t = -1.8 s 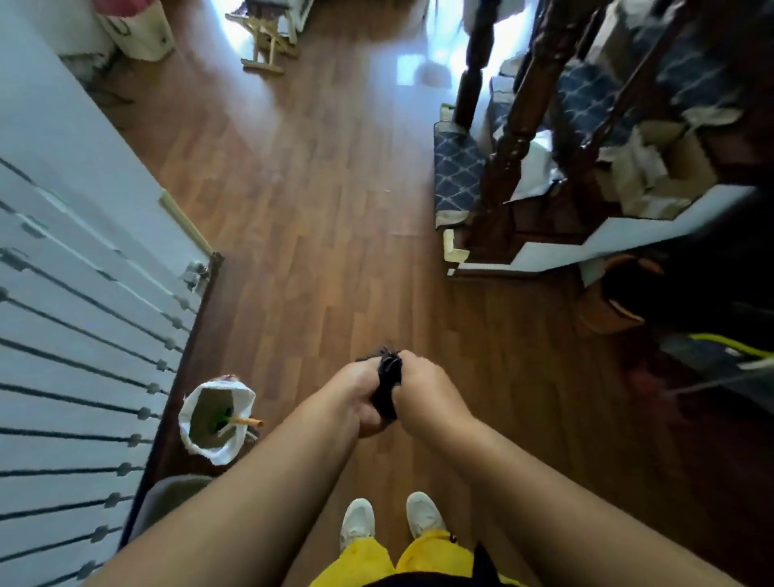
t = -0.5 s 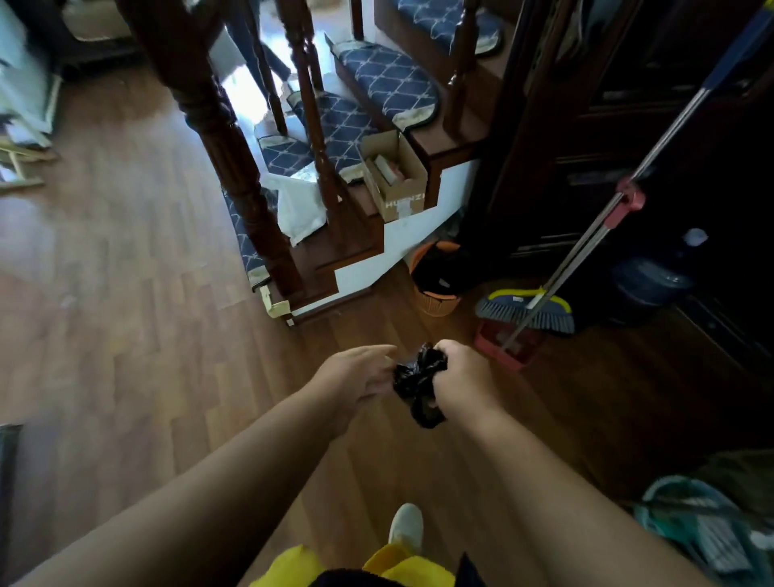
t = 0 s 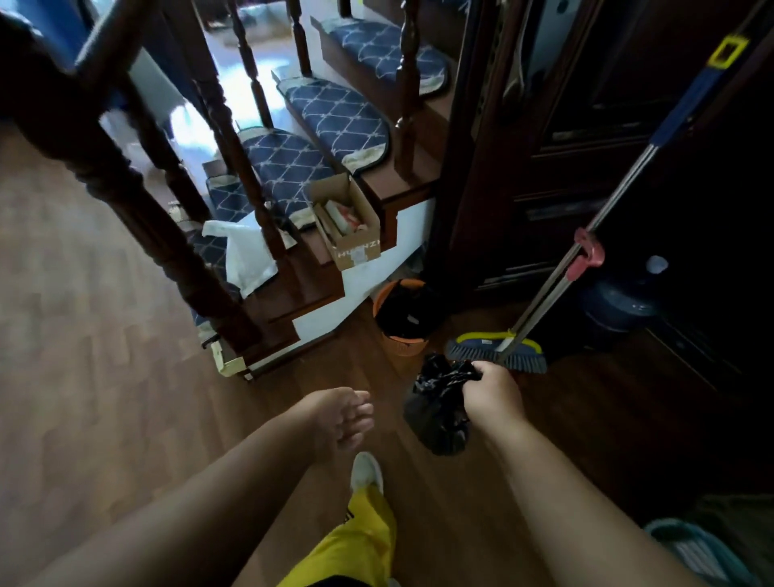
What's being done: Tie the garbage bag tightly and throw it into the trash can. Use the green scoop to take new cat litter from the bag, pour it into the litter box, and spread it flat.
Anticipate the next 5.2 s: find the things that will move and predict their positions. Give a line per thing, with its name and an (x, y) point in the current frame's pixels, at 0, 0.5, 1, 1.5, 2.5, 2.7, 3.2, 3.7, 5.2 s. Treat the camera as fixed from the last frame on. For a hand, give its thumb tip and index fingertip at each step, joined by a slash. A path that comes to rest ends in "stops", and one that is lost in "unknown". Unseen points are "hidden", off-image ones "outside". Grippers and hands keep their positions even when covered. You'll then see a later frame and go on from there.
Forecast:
small black garbage bag: (438, 405) (441, 281) (409, 251) (431, 247) hidden hidden hidden hidden hidden
left hand: (362, 405)/(372, 400) (441, 286)/(445, 269) (403, 252)/(404, 257) (393, 237)/(396, 239) (371, 234)/(374, 231) (360, 224)/(363, 218) (241, 266)/(255, 279) (16, 556)/(46, 547) outside
right hand: (472, 383)/(463, 365) (454, 272)/(436, 278) (416, 243)/(409, 247) (439, 242)/(434, 239) (394, 235)/(393, 240) (369, 231)/(362, 231) (271, 254)/(269, 259) (79, 474)/(78, 484) outside

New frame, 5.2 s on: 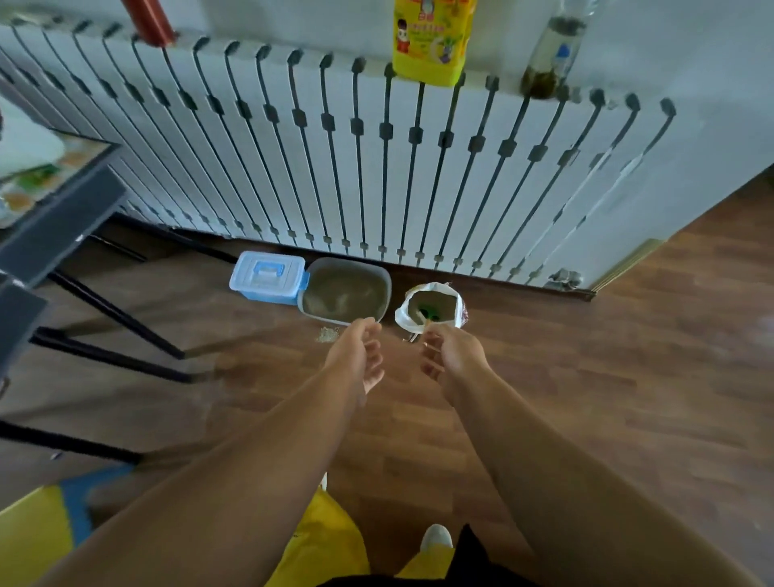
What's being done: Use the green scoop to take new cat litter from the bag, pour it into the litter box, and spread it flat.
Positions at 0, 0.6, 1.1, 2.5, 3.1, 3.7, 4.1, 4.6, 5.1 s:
green scoop with wooden handle: (427, 316) (427, 316) (427, 316) (427, 316) (427, 316) (425, 312) (433, 315) stops
left hand: (377, 324)/(386, 330) (322, 264)/(331, 267) (325, 242)/(334, 245) (336, 305)/(339, 305) (358, 296)/(360, 298) (397, 318)/(391, 316) (401, 315)/(401, 322) (407, 314)/(410, 317) (401, 320)/(400, 326)
right hand: (428, 332)/(420, 333) (373, 271)/(368, 269) (373, 241)/(367, 243) (354, 304)/(351, 306) (372, 289)/(371, 290) (422, 305)/(424, 308) (428, 322)/(430, 318) (435, 315)/(436, 317) (422, 320)/(425, 322)

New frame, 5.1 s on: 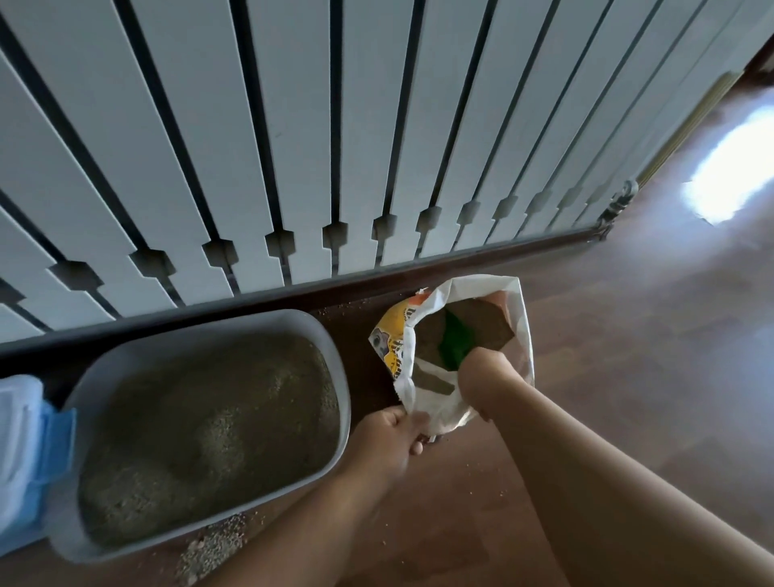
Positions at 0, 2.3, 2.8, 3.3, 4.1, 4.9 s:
green scoop with wooden handle: (460, 349) (374, 403) (392, 375) (408, 352) (506, 363) (454, 370)
right hand: (463, 384)/(464, 384) (394, 428)/(396, 470) unknown

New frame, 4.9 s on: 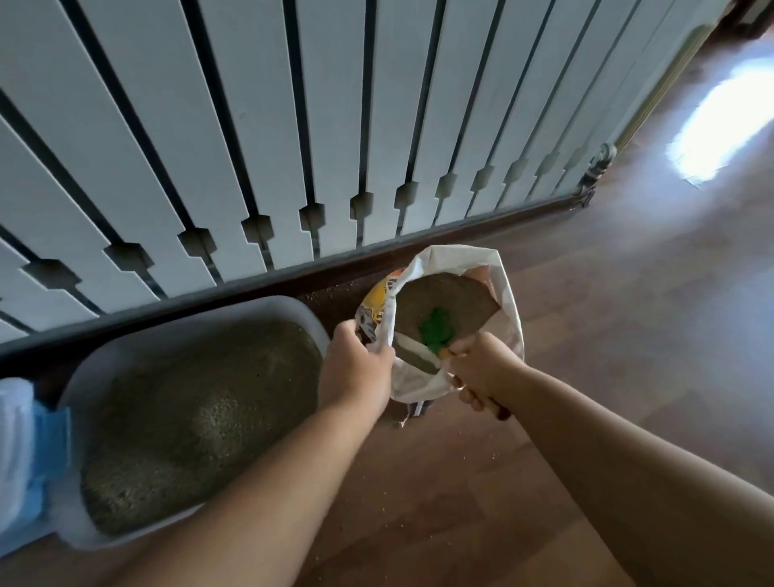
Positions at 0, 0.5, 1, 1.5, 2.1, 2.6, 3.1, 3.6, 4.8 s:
green scoop with wooden handle: (441, 343) (477, 354) (468, 366) (303, 385) (210, 434) (222, 412) (214, 426) (285, 392) (276, 430)
left hand: (386, 340)/(359, 318) (406, 336)/(374, 300) (396, 313)/(357, 283) (188, 302)/(177, 290) (134, 411)/(112, 382) (118, 433)/(98, 410) (129, 464)/(121, 443) (133, 463)/(121, 436) (124, 438)/(115, 399)
right hand: (448, 352)/(449, 373) (490, 372)/(490, 393) (496, 397)/(487, 394) (345, 415)/(325, 413) (242, 452)/(241, 468) (273, 430)/(256, 424) (251, 434)/(256, 447) (312, 389)/(332, 397) (323, 408)/(327, 413)

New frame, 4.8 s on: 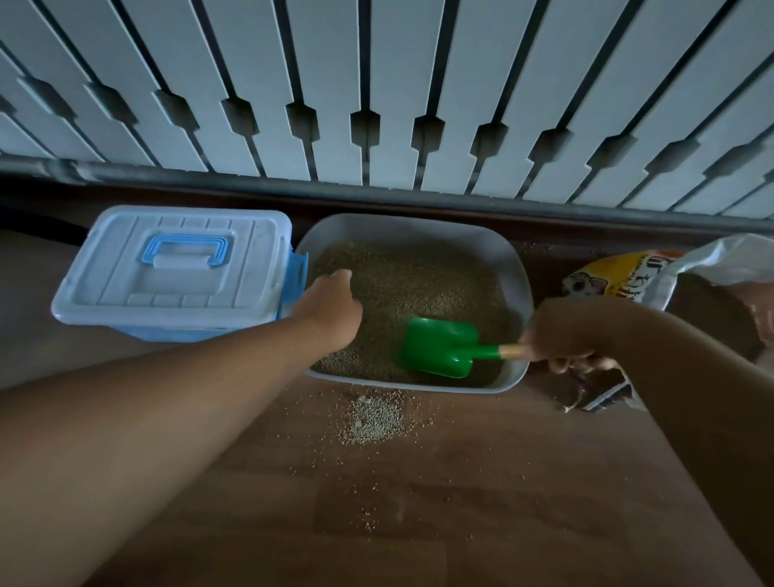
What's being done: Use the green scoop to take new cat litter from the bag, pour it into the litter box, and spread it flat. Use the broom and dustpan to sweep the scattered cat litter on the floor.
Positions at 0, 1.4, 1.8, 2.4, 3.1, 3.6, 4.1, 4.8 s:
green scoop with wooden handle: (474, 352) (509, 344) (475, 327) (439, 312) (542, 373) outside outside hidden
left hand: (351, 296)/(348, 262) (424, 319)/(423, 280) (394, 300)/(380, 269) (420, 323)/(428, 283) (533, 449)/(548, 380) outside unknown
right hand: (534, 354)/(532, 361) (565, 360)/(567, 365) (506, 337)/(521, 361) (464, 332)/(470, 368) (567, 459)/(542, 477) outside unknown

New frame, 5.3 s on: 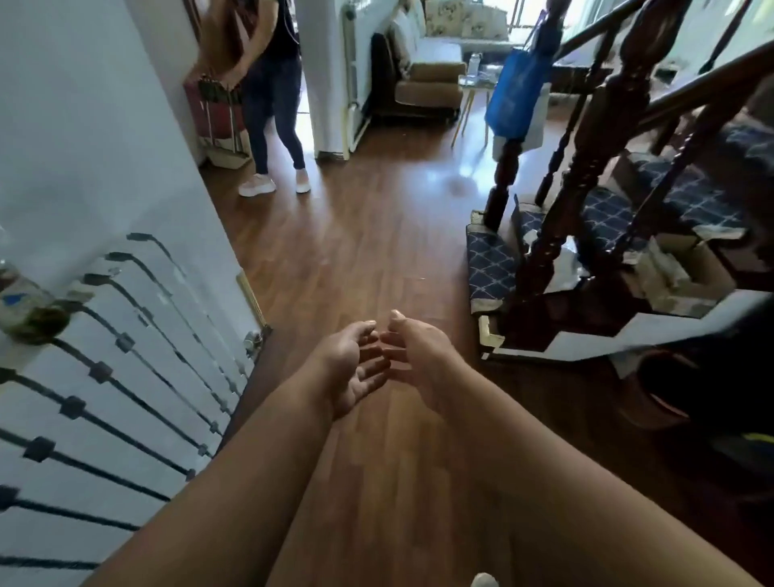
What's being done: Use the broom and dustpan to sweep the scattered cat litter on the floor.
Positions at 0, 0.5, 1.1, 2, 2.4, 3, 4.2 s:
broom and red dustpan set: (744, 450) (744, 450) (744, 450) (744, 450) (744, 450) outside outside
left hand: (376, 326)/(388, 340) (659, 353)/(662, 373) outside outside outside outside outside
right hand: (391, 315)/(376, 332) (681, 351)/(662, 363) outside outside outside outside outside

